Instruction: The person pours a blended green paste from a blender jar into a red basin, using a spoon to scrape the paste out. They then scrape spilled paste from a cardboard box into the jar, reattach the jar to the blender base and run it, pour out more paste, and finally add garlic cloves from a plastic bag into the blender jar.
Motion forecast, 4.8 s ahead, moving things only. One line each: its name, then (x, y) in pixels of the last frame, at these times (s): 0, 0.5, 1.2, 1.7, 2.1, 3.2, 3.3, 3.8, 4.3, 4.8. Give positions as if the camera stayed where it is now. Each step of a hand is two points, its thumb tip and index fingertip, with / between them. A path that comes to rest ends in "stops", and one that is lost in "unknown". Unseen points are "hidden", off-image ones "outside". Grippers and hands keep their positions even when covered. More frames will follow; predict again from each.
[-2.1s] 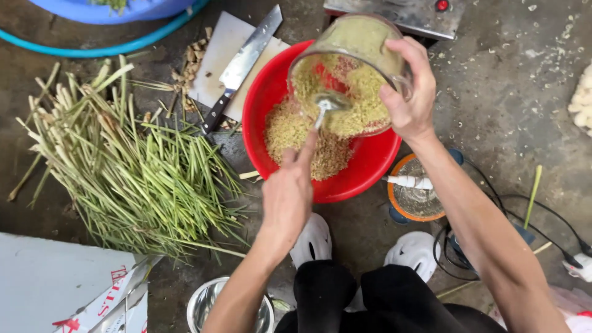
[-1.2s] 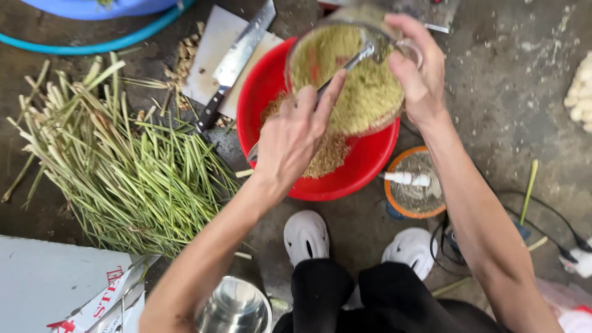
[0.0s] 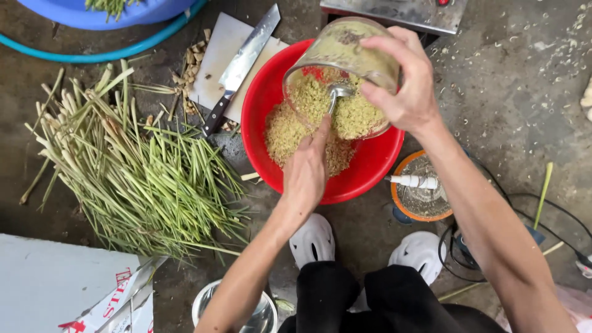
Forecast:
clear blender jar: (342, 79) (338, 73) (345, 81) (352, 104) (347, 96) (334, 79) (338, 74) (344, 79) (342, 63) (348, 62)
long metal spoon: (330, 109) (351, 101) (317, 116) (330, 103) (321, 116) (315, 112) (312, 126) (313, 127) (309, 128) (308, 116)
left hand: (310, 151)/(320, 110) (323, 155)/(337, 107) (291, 156)/(310, 114) (311, 123)/(332, 91) (285, 153)/(313, 112) (296, 160)/(308, 113) (290, 171)/(303, 124) (298, 168)/(311, 121) (292, 173)/(304, 129) (293, 167)/(302, 124)
right hand: (362, 92)/(364, 50) (374, 87)/(376, 47) (391, 58)/(383, 27) (359, 64)/(354, 52) (347, 65)/(352, 43) (346, 99)/(345, 53) (346, 99)/(346, 54) (386, 84)/(376, 45) (350, 96)/(358, 51) (397, 73)/(395, 30)

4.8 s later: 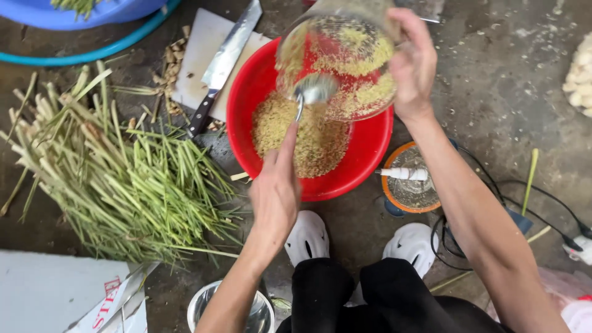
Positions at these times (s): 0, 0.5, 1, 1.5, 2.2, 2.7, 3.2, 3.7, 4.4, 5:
clear blender jar: (339, 57) (331, 57) (322, 68) (329, 70) (312, 62) (314, 56) (315, 52) (305, 48) (328, 41) (376, 70)
long metal spoon: (299, 115) (347, 87) (306, 98) (350, 88) (342, 100) (337, 101) (296, 124) (326, 122) (272, 152) (278, 150)
left hand: (285, 167)/(293, 123) (331, 129)/(337, 85) (300, 144)/(305, 95) (322, 159)/(334, 100) (313, 152)/(329, 102) (318, 145)/(331, 104) (280, 164)/(295, 119) (300, 167)/(317, 124) (266, 188)/(275, 154) (265, 182)/(273, 153)
right hand: (389, 68)/(387, 21) (409, 78)/(408, 27) (379, 97)/(378, 42) (422, 67)/(401, 28) (394, 90)/(386, 32) (366, 93)/(371, 42) (342, 101)/(352, 49) (352, 97)/(363, 40) (364, 81)/(386, 25) (446, 69)/(445, 24)

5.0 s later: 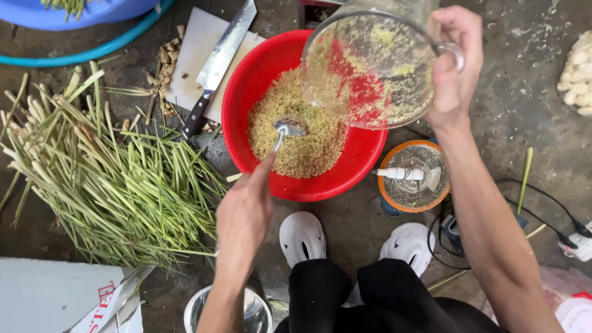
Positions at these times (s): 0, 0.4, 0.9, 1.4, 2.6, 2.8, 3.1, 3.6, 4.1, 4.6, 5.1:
clear blender jar: (370, 63) (341, 82) (346, 74) (359, 61) (496, 91) (493, 84) (476, 83) (493, 93) stops
long metal spoon: (276, 148) (300, 96) (303, 115) (331, 104) (275, 133) stops
white blender blade: (401, 174) (401, 174) (401, 174) (401, 174) (401, 174) (401, 174) (387, 180) (547, 106) (498, 89) (487, 94) (477, 99)
plastic bag of garlic cloves: (577, 76) (577, 76) (577, 76) (577, 76) (577, 76) (577, 76) (577, 76) (577, 76) (577, 76) (584, 100) (566, 142)
left hand: (263, 180)/(271, 151) (280, 126)/(302, 88) (281, 154)/(300, 111) (314, 138)/(326, 98) (450, 152)/(446, 146) (370, 162)/(371, 161) (367, 183)/(371, 170) (522, 116)/(535, 103) (497, 82)/(502, 80) outside (582, 125)/outside
right hand: (439, 66)/(438, 23) (368, 63)/(373, 32) (359, 66)/(370, 33) (418, 47)/(408, 13) (573, 113)/(541, 105) (567, 106)/(539, 99) (549, 108)/(517, 106) (553, 131)/(533, 123) outside outside outside

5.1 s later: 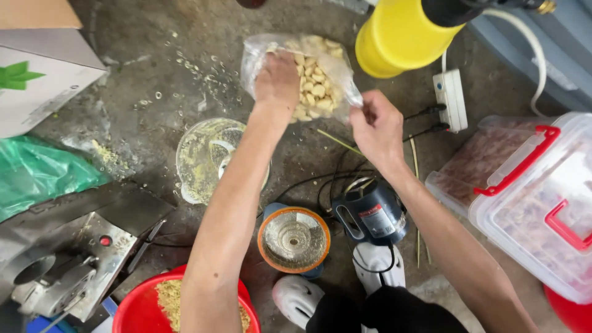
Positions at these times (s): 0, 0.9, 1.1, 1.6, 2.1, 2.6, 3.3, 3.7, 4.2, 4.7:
plastic bag of garlic cloves: (303, 78) (299, 88) (297, 96) (287, 99) (292, 97) (296, 95) (298, 101) (302, 104) (296, 106) (293, 104)
handful of garlic cloves: hidden hidden hidden (267, 110) (198, 174) (218, 180) stops
handful of garlic cloves: hidden hidden hidden hidden hidden hidden hidden hidden (299, 104) (226, 157)
left hand: (279, 80)/(275, 51) (305, 107)/(306, 65) (292, 100)/(298, 71) (293, 110)/(285, 96) (210, 154)/(202, 142) (227, 132)/(234, 136) (318, 108)/(297, 79) (311, 110)/(329, 85) (310, 109)/(303, 96) (234, 160)/(225, 147)
right hand: (355, 109)/(354, 110) (338, 109)/(340, 108) (334, 112)/(335, 112) (322, 124)/(320, 124) (315, 126)/(315, 127) (331, 113)/(332, 111) (346, 109)/(349, 105) (342, 112)/(345, 107) (332, 109)/(336, 103) (321, 113)/(330, 107)

